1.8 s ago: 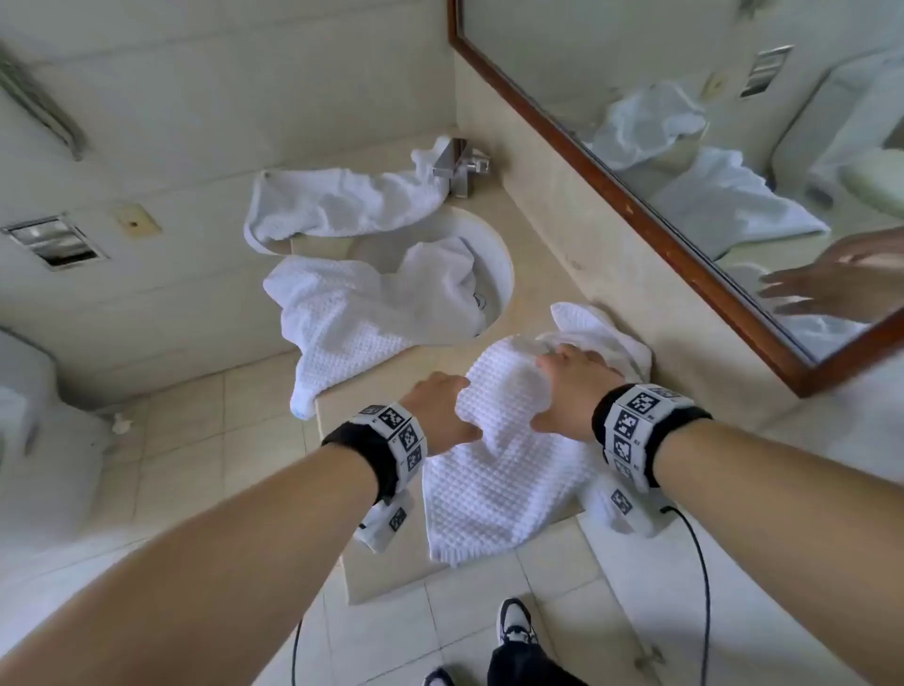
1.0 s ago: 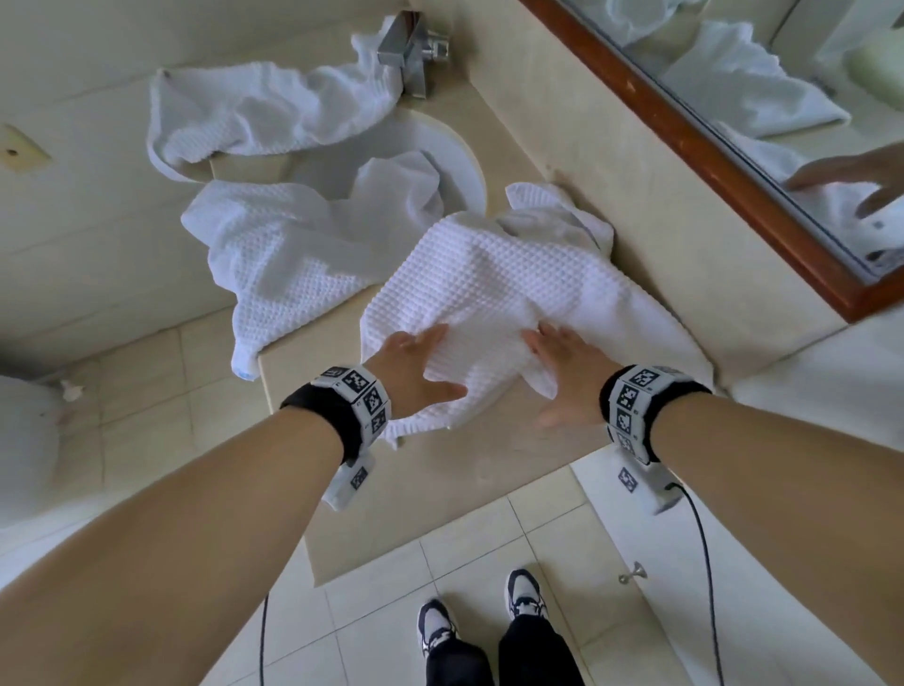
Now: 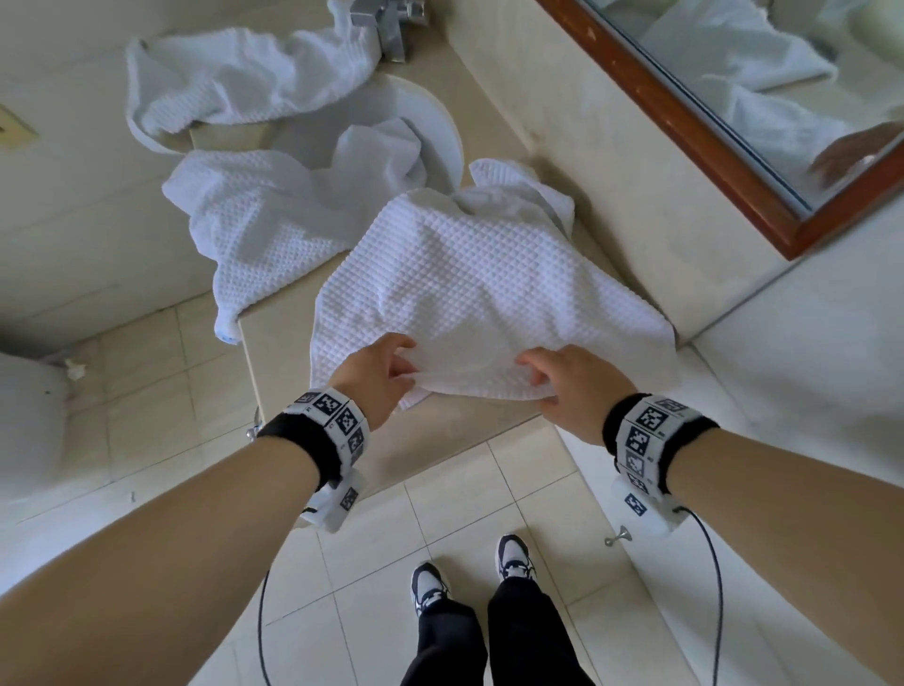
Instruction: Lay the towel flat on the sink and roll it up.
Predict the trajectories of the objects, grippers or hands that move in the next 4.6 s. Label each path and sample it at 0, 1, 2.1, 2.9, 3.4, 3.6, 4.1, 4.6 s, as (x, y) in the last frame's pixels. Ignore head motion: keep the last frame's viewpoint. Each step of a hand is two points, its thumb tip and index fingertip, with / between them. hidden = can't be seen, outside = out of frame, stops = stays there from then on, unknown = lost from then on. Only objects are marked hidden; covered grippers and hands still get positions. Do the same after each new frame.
white textured towel with embossed emblem: (487, 294) (476, 297) (132, 32) outside outside outside (203, 68) (303, 232)
left hand: (410, 376)/(416, 348) (393, 390)/(404, 372) unknown
right hand: (542, 398)/(517, 361) (593, 367)/(562, 353) unknown

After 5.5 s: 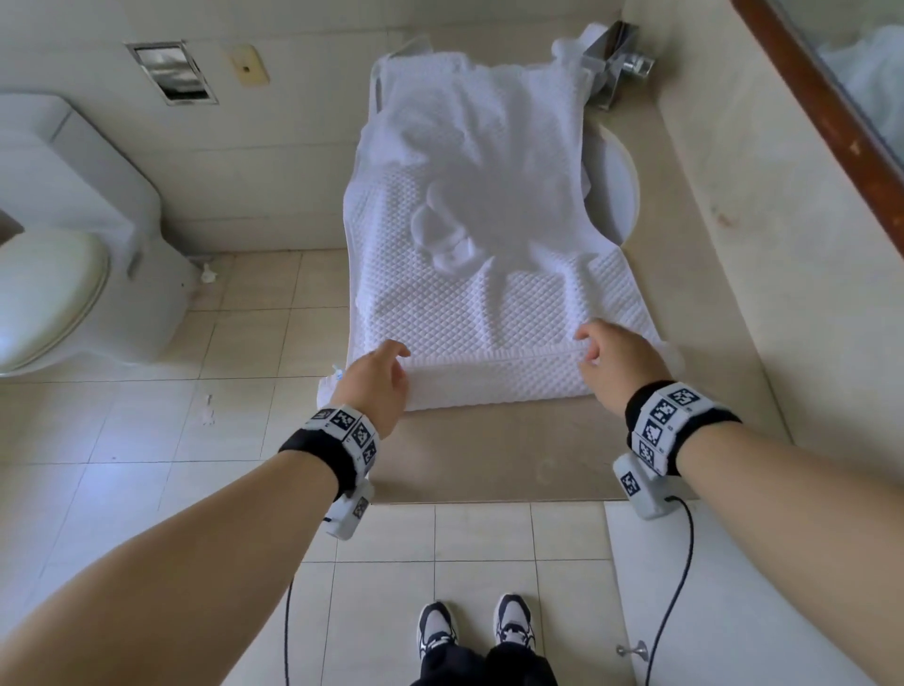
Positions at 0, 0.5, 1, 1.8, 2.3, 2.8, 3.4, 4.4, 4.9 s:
white textured towel with embossed emblem: (480, 248) (486, 252) (504, 287) (502, 307) (502, 306) (506, 309) (509, 300) (514, 320) (513, 325)
left hand: (397, 372)/(409, 353) (414, 402)/(413, 361) (421, 422)/(419, 397) (393, 447)/(411, 408) (396, 431)/(404, 389) (423, 452)/(422, 401) (429, 431)/(434, 414) (425, 430)/(425, 400) (438, 465)/(429, 425)
right hand: (586, 359)/(578, 339) (574, 385)/(565, 360) (603, 412)/(600, 399) (599, 424)/(607, 399) (590, 431)/(590, 414) (600, 445)/(589, 421) (610, 423)/(609, 393) (597, 428)/(603, 406) (596, 460)/(590, 420)

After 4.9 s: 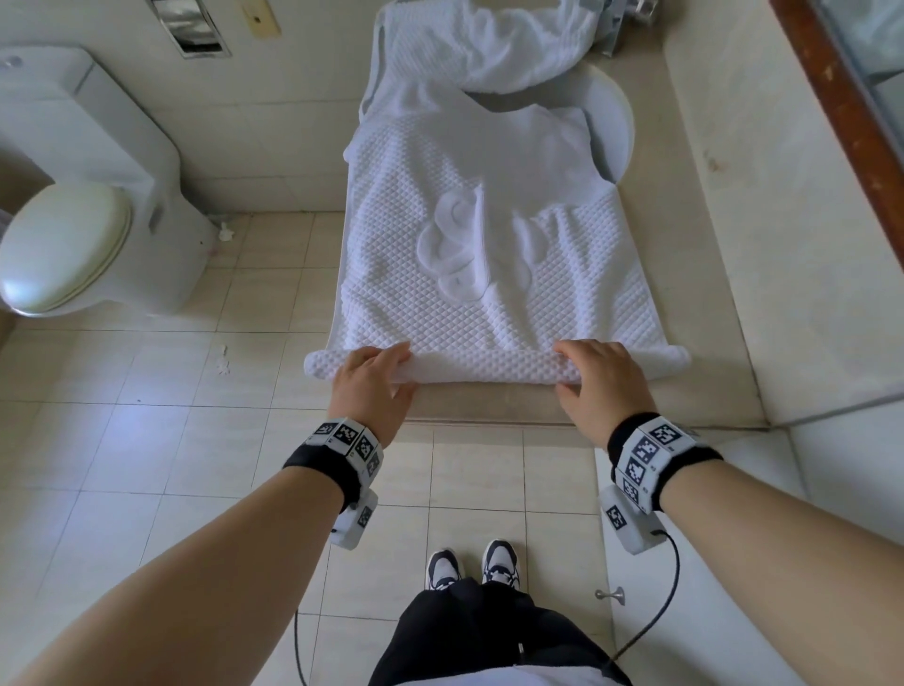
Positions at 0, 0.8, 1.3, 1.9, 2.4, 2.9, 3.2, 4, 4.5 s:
white textured towel with embossed emblem: (487, 255) (485, 266) (484, 276) stops
left hand: (413, 383)/(407, 347) (395, 355)/(400, 329) (404, 351)/(403, 330) (416, 359)/(401, 327) (407, 379)/(412, 356) (398, 359)/(415, 328) (400, 357)/(415, 332) (408, 347)/(406, 322) (406, 390)/(410, 355)
right hand: (560, 385)/(558, 348) (567, 367)/(579, 352) (556, 360)/(579, 350) (563, 361)/(584, 359) (549, 395)/(555, 355) (550, 380)/(551, 354) (549, 377)/(544, 359) (546, 355)/(550, 342) (543, 396)/(536, 358)

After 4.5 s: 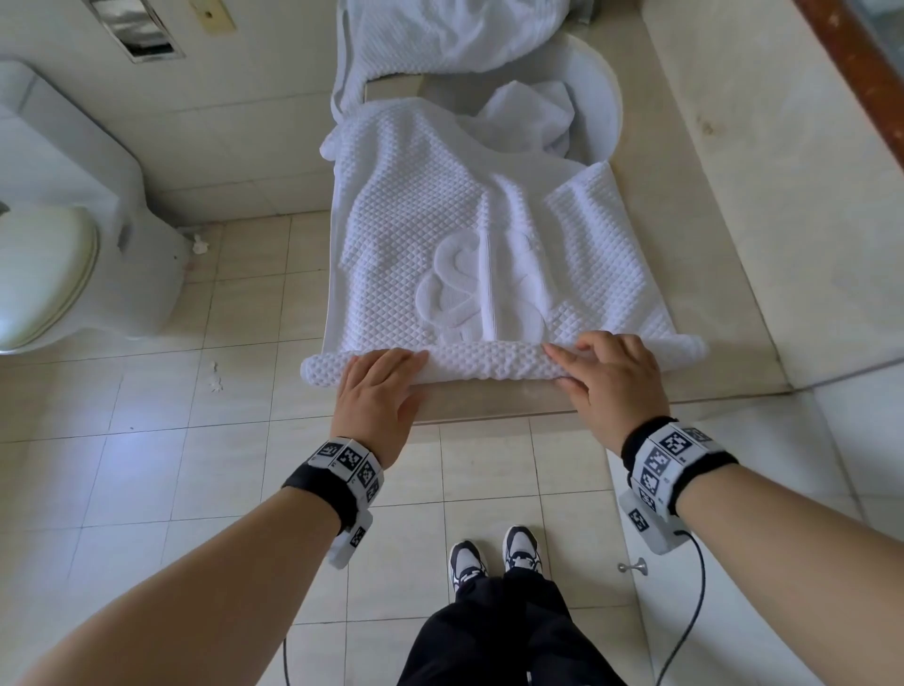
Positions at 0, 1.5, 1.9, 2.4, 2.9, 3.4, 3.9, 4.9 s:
left hand: (420, 394)/(420, 357) (426, 349)/(431, 319) (434, 345)/(443, 326) (441, 382)/(441, 345) (432, 371)/(440, 339) (434, 365)/(441, 335) (439, 349)/(439, 318) (447, 376)/(446, 347)
right hand: (562, 384)/(551, 346) (553, 350)/(564, 307) (548, 336)/(583, 296) (549, 386)/(544, 347) (546, 377)/(541, 336) (541, 362)/(535, 337) (537, 347)/(533, 302) (532, 366)/(527, 330)

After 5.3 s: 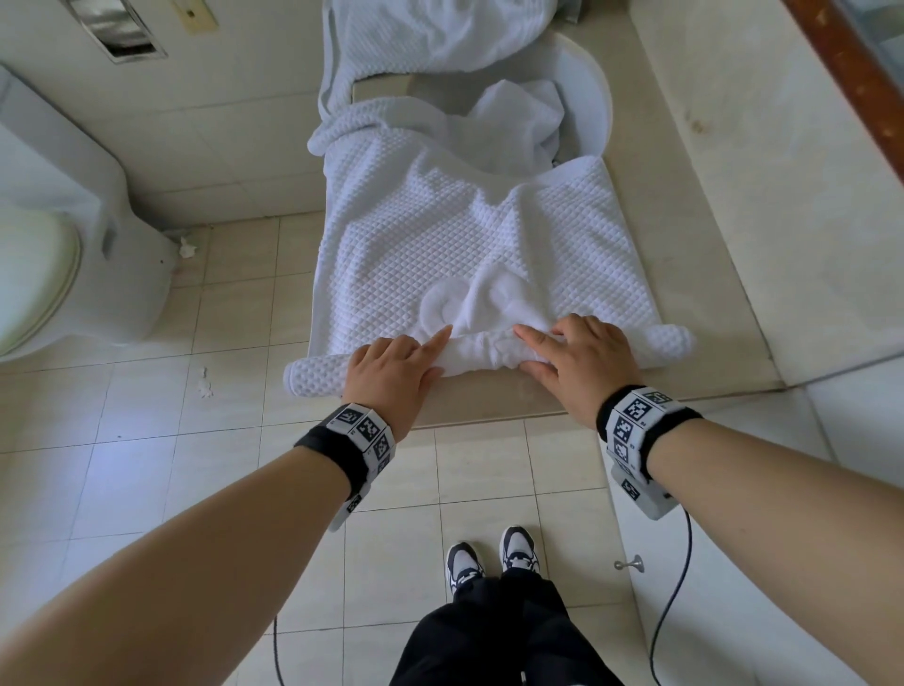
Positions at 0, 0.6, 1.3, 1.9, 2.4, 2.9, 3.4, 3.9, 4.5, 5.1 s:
left hand: (440, 367)/(443, 327) (455, 379)/(458, 346) (468, 360)/(451, 319) (464, 365)/(453, 329) (470, 380)/(457, 324) (466, 363)/(459, 322) (450, 361)/(453, 319) (452, 349)/(468, 320) (458, 340)/(456, 307) (455, 357)/(457, 314)
right hand: (525, 368)/(522, 331) (537, 374)/(520, 342) (532, 350)/(538, 309) (516, 380)/(523, 321) (517, 373)/(520, 319) (529, 375)/(519, 335) (523, 345)/(513, 314) (521, 349)/(517, 324) (521, 367)/(518, 331) (525, 360)/(524, 319)

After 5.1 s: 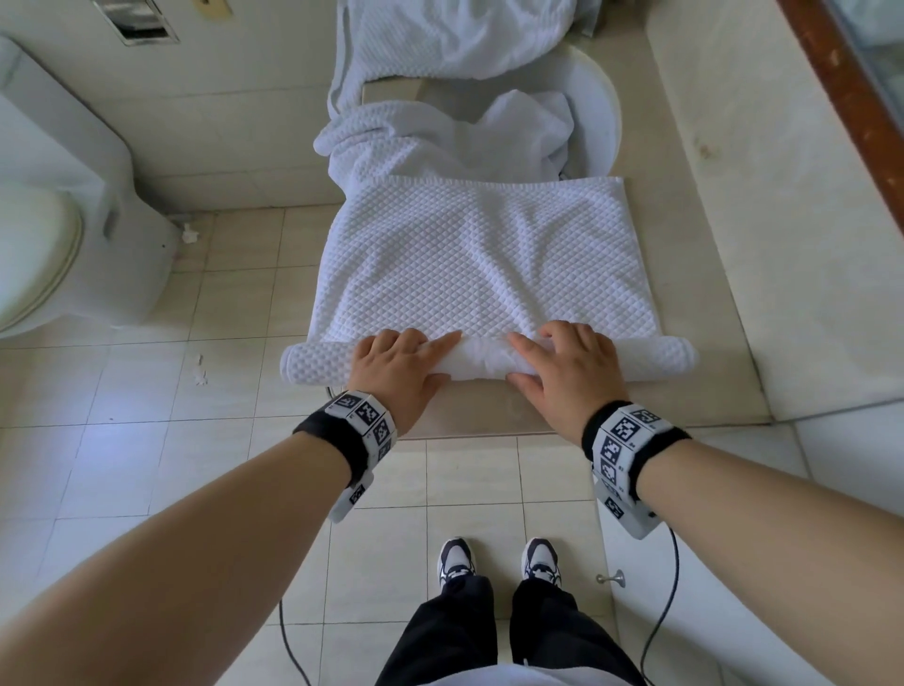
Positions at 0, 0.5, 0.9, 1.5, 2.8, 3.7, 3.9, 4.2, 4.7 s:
white textured towel with embossed emblem: (484, 290) (491, 299) (497, 322) (499, 322) (495, 316) (498, 331) stops
left hand: (447, 371)/(451, 328) (451, 372)/(455, 330) (462, 380)/(469, 348) (470, 368)/(463, 334) (461, 377)/(459, 336) (465, 354)/(461, 318) (466, 350)/(459, 319) (465, 364)/(458, 325) (467, 394)/(461, 339)
right hand: (516, 379)/(518, 337) (518, 385)/(520, 344) (526, 388)/(519, 351) (530, 394)/(528, 357) (535, 401)/(531, 351) (520, 358)/(525, 322) (522, 397)/(528, 350) (517, 399)/(518, 344) (519, 394)/(518, 342)

